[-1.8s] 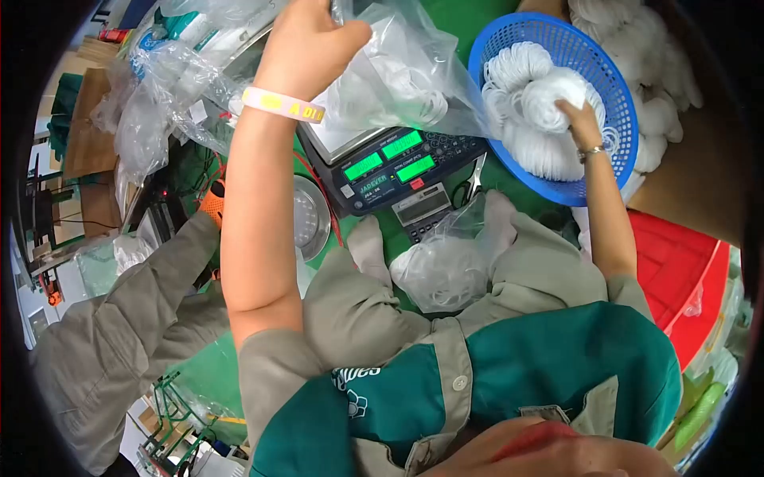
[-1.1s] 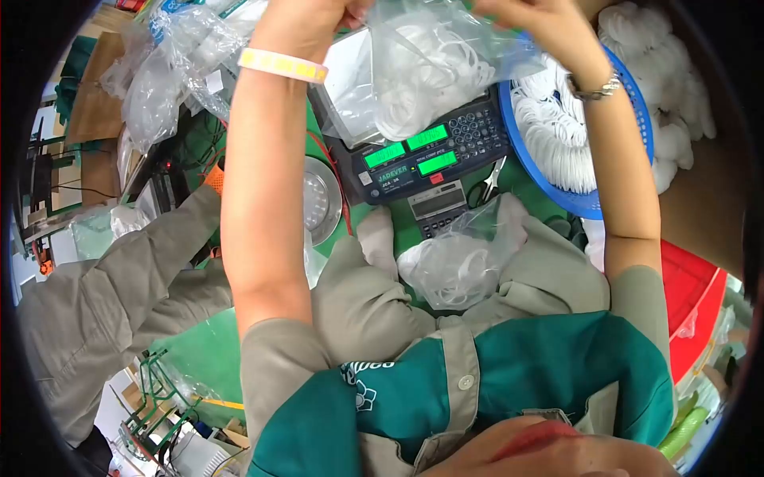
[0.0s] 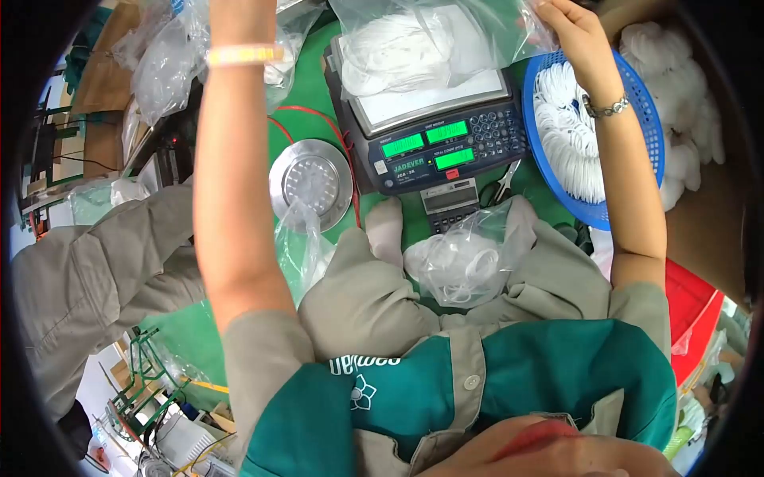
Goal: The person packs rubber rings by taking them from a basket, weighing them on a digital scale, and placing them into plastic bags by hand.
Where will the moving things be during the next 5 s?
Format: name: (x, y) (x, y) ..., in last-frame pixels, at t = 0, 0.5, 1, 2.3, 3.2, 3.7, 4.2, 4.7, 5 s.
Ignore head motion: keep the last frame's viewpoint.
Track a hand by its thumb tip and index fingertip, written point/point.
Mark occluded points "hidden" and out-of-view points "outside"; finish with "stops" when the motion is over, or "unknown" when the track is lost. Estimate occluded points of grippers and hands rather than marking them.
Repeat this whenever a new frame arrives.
clear plastic bag of white rings: (412, 45) (432, 42) (439, 59) (410, 44) (434, 71) stops
handful of white rubber rings: hidden hidden hidden hidden hidden hidden hidden (540, 71) (613, 127)
left hand: outside (365, 45)/(362, 43) (290, 54)/(291, 45) outside (297, 30)/outside (442, 72)/(436, 22) (387, 22)/outside (441, 88)/(447, 61) (313, 60)/(343, 1)
right hand: (538, 5)/(536, 22) (553, 27)/(532, 24) (656, 75)/(608, 58) (424, 7)/(424, 0) (626, 126)/(627, 126) (601, 89)/(595, 94) (437, 54)/(435, 46) (568, 73)/(551, 49) (629, 129)/(628, 115)

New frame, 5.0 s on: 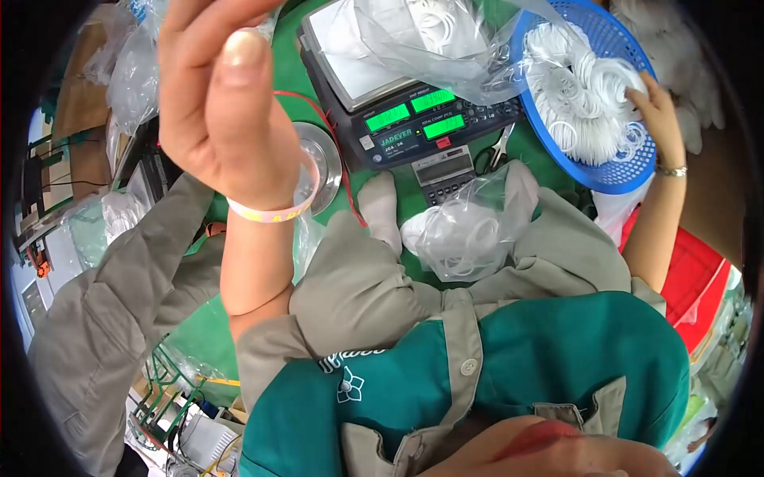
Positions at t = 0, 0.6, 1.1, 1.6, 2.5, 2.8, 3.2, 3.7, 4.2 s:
clear plastic bag of white rings: (418, 30) (418, 30) (418, 30) (418, 30) (418, 30) (418, 30) (418, 30) (418, 30) (376, 7)
left hand: (228, 41)/outside (229, 46)/outside (254, 33)/outside (251, 36)/outside unknown
right hand: (628, 88)/(626, 74) (567, 78)/(566, 80) (415, 45)/(407, 31) outside (542, 183)/(541, 182) (539, 168)/(543, 165) (545, 148)/(548, 131) (414, 51)/(410, 44) outside

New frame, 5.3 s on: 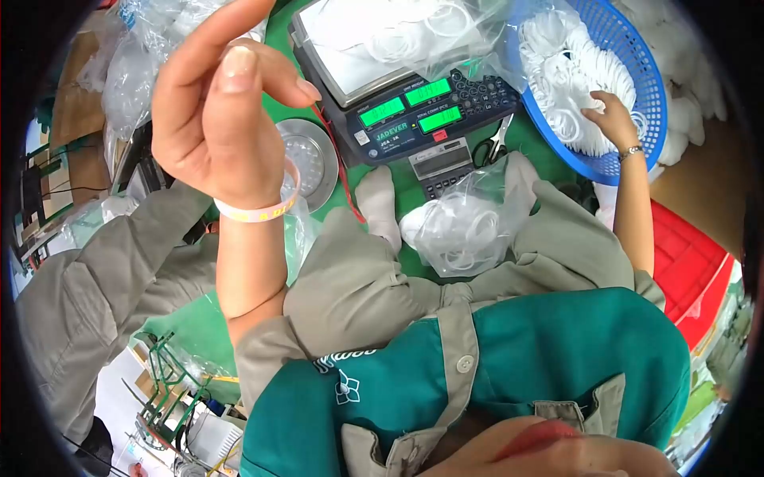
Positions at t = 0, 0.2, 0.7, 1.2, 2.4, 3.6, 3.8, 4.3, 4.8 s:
left hand: (212, 73)/outside (209, 73)/outside (195, 87)/(212, 30) (223, 70)/(245, 22) (388, 58)/(375, 5) (469, 281)/(495, 253) (467, 280)/(494, 250) (468, 272)/(499, 239) (472, 264)/(501, 224)
right hand: (587, 104)/(593, 99) (573, 79)/(571, 80) (414, 52)/(400, 36) (404, 50)/(400, 36) outside (591, 98)/(591, 90) (591, 95)/(594, 94) (597, 94)/(595, 95) (586, 106)/(589, 105)

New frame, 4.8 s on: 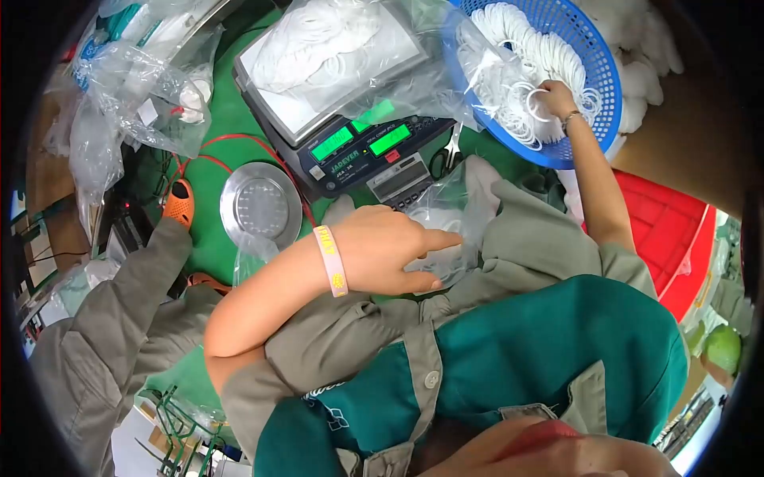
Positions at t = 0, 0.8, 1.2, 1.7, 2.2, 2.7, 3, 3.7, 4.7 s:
left hand: (433, 284)/(456, 238) (425, 285)/(448, 235) (368, 161)/(350, 128) (355, 119)/(304, 52) (377, 119)/(326, 50) (356, 115)/(320, 51) (355, 121)/(314, 61) (321, 106)/(282, 56) (305, 98)/(276, 36)
right hand: (535, 95)/(537, 93) (432, 59)/(421, 48) (529, 97)/(519, 98) (519, 124)/(511, 121) (518, 122)/(510, 120) (524, 99)/(526, 96) (547, 96)/(544, 97) (509, 79)/(500, 76) (509, 117)/(504, 112)

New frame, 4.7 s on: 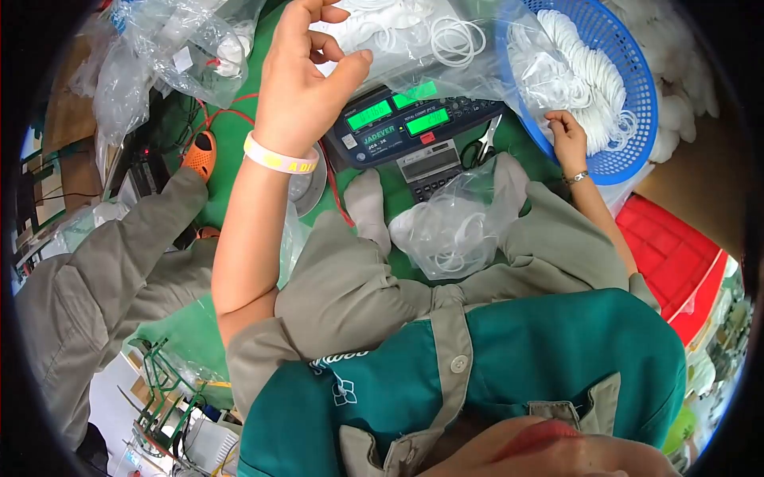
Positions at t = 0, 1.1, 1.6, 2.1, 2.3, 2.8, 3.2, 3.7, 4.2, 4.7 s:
clear plastic bag of white rings: (403, 31) (403, 31) outside (317, 17) (310, 25) (358, 26) (352, 37) (352, 37) (352, 37) (340, 34)
left hand: (366, 54)/outside (414, 77)/(395, 13) outside unknown
right hand: (549, 121)/(544, 115) (569, 113)/(576, 98) unknown

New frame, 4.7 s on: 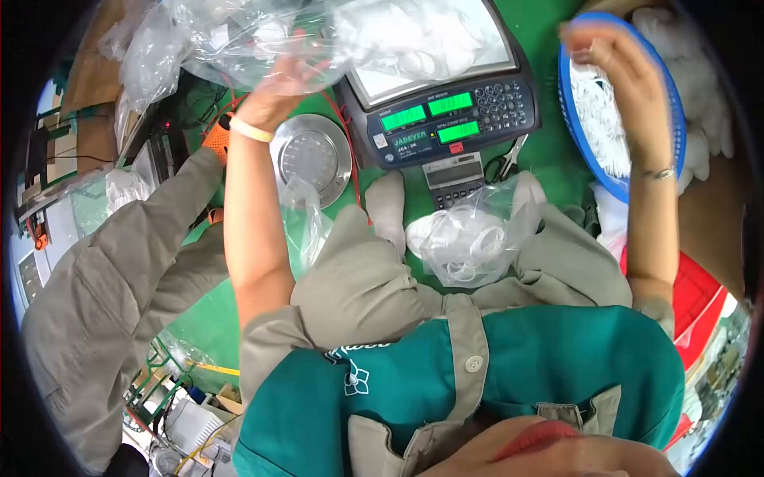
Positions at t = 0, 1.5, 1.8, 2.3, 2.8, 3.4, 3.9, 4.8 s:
clear plastic bag of white rings: (394, 36) outside stops
loose stack of white rubber rings: hidden (554, 27) (489, 71) (462, 63) (460, 131) (451, 109) (444, 92) (637, 53)
single white rubber ring: hidden hidden hidden hidden outside outside (541, 45) hidden
left hand: (297, 68)/(307, 35) (316, 73)/outside (434, 84)/(455, 67) (411, 73)/(421, 57) (431, 124)/(435, 121) unknown
right hand: (594, 53)/(573, 42) (609, 39)/(594, 28) (530, 66)/(530, 48) (527, 46)/(517, 34) outside outside (573, 31)/(563, 34) unknown

